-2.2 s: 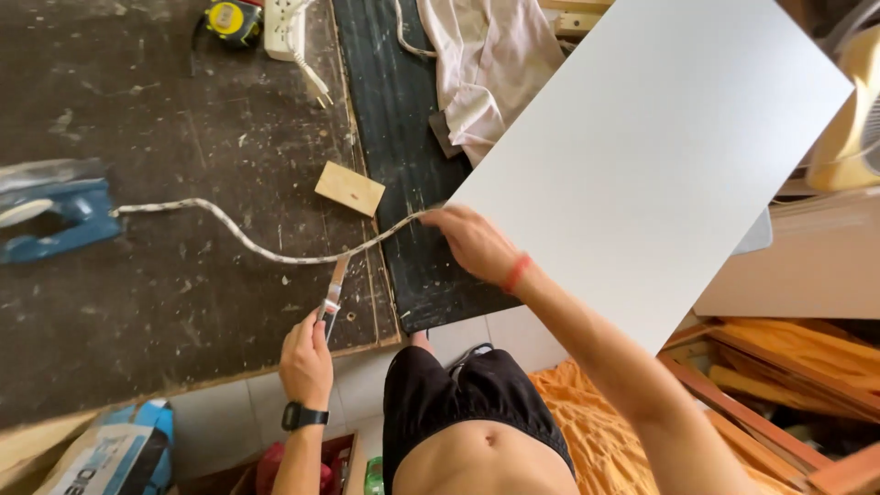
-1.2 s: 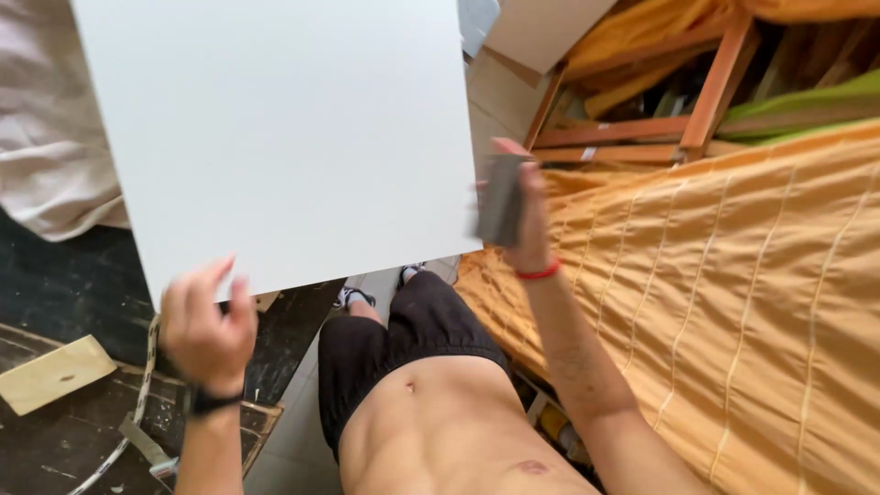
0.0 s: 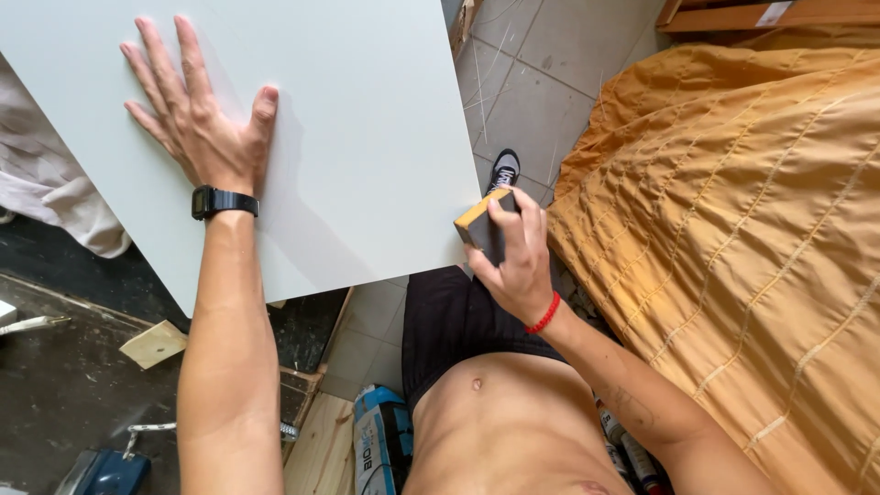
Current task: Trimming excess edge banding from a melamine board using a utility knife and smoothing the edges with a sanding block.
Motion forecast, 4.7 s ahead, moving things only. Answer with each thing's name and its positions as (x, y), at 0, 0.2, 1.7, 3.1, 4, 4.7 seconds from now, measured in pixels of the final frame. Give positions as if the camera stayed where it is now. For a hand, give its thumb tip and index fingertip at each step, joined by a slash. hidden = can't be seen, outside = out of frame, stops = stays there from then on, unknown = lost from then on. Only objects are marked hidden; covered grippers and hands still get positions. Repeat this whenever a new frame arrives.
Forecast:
gray and orange sanding block: (487, 227) (471, 130) hidden (487, 144) (482, 108) outside
left hand: (277, 93)/(176, 21) (277, 95)/(179, 24) (281, 109)/(177, 32) (233, 64)/(126, 44) (194, 27)/(97, 41) outside
right hand: (473, 235)/(490, 197) (458, 132)/(476, 95) unknown

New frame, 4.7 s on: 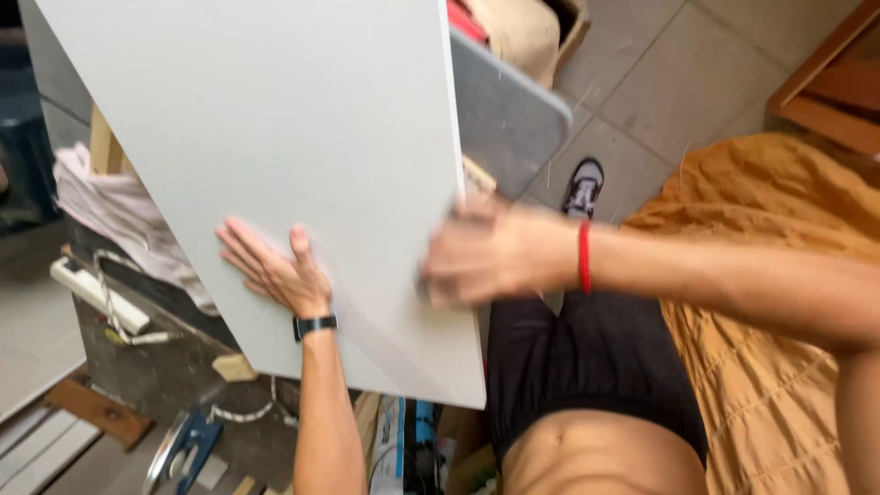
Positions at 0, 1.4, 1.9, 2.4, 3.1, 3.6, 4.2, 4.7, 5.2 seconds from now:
gray and orange sanding block: (447, 261) outside outside outside outside outside (420, 257) (450, 336) (474, 390)
right hand: (452, 244)/(436, 238) outside outside outside outside (401, 33)/(368, 6) (433, 263)/(401, 256) (445, 394)/(431, 362) (471, 423)/(454, 411)

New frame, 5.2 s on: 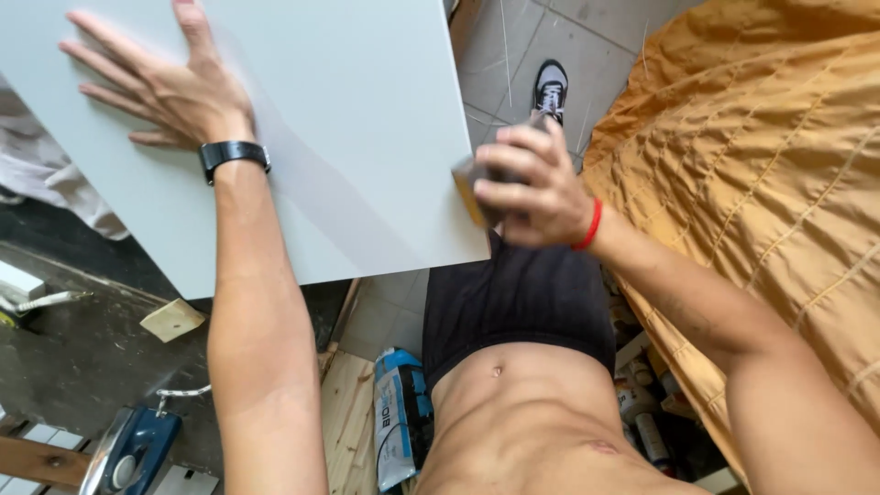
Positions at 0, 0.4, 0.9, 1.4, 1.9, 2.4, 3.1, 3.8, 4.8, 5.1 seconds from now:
gray and orange sanding block: (488, 188) (463, 213) outside outside hidden outside outside (441, 177) outside outside
left hand: (183, 7)/(68, 26) outside/(59, 8) outside outside outside outside outside (198, 19)/(77, 29) outside outside
right hand: (491, 244)/(466, 224) (488, 252)/(449, 228) outside outside unknown

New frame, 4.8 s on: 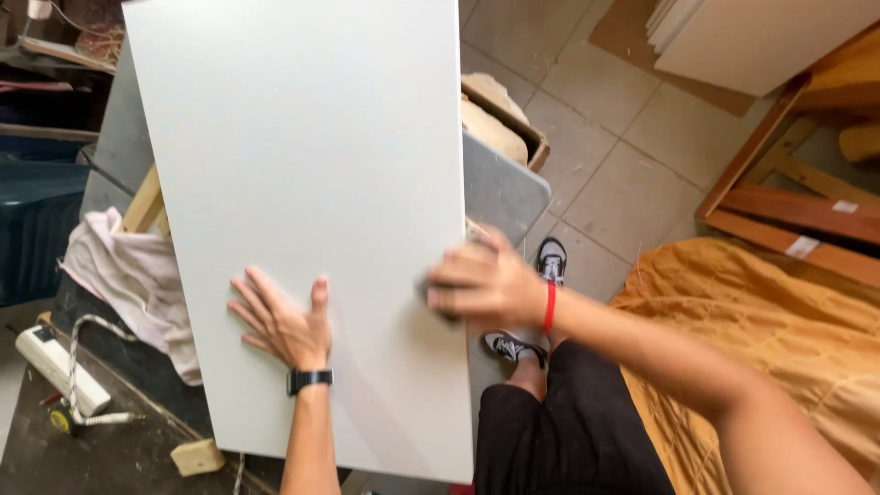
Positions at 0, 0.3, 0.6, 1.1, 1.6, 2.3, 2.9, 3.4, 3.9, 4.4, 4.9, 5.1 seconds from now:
white melamine board: (316, 220) (316, 220) (316, 220) (316, 220) (316, 220) (316, 220) (316, 220) (316, 220) (316, 220) (316, 220) (318, 257) (343, 238)
gray and orange sanding block: (447, 292) outside (451, 275) (656, 303) (636, 355) (560, 466) (479, 431) outside outside outside stops
left hand: (322, 282)/(245, 272) (324, 278)/(248, 267) (330, 265)/(256, 257) (471, 7)/outside unknown
right hand: (442, 303)/(434, 298) outside (456, 289)/(438, 268) (663, 325)/(656, 281) (640, 398)/(636, 338) outside/(541, 471) outside/(436, 439) outside (356, 479)/(350, 450) (427, 372)/(439, 346) (437, 267)/(458, 234) (438, 254)/(447, 232)

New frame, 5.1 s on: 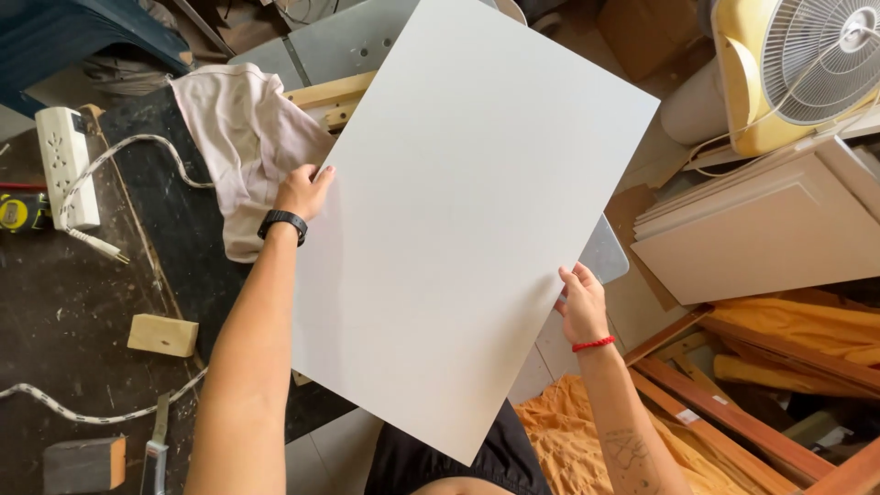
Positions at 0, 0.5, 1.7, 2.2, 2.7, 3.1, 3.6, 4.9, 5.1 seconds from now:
white melamine board: (465, 220) (471, 245) (384, 283) (415, 265) (424, 251) (419, 244) (434, 226) (379, 273) (379, 273)
left hand: (333, 169)/(323, 174) (332, 164)/(308, 191) unknown
right hand: (561, 266)/(565, 257) (633, 257)/(618, 259) (545, 431)/(536, 412) (544, 351)/(532, 345) (525, 316)/(523, 318) (520, 305)/(522, 315) (530, 297)/(517, 296) (499, 361)/(477, 333) (431, 450)/(418, 437)

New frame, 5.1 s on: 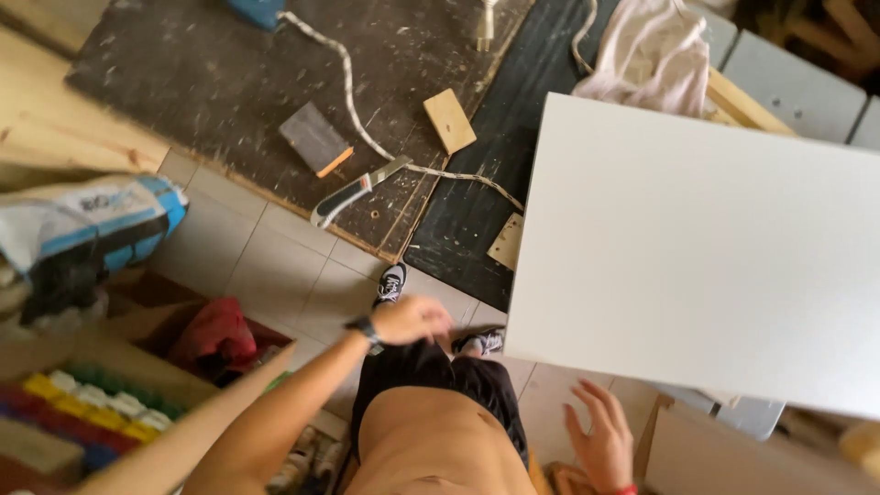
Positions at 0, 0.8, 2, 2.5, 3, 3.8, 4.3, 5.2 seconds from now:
utility knife: (356, 190) (376, 229) (483, 397) (484, 395) (487, 395) (524, 406) (612, 421) (790, 452)
left hand: (444, 322)/(448, 325) (373, 253)/(367, 232) (616, 286)/(652, 252) (649, 282)/(690, 228) (651, 285)/(692, 234) (655, 285)/(695, 234) (666, 284)/(703, 234) (677, 291)/(722, 245)
right hand: (571, 404)/(574, 387) (407, 402)/(416, 392) (487, 392)/(500, 391) (496, 384)/(497, 390) (502, 384)/(502, 390) (538, 392)/(535, 397) (628, 408)/(623, 411) (817, 444)/(807, 445)

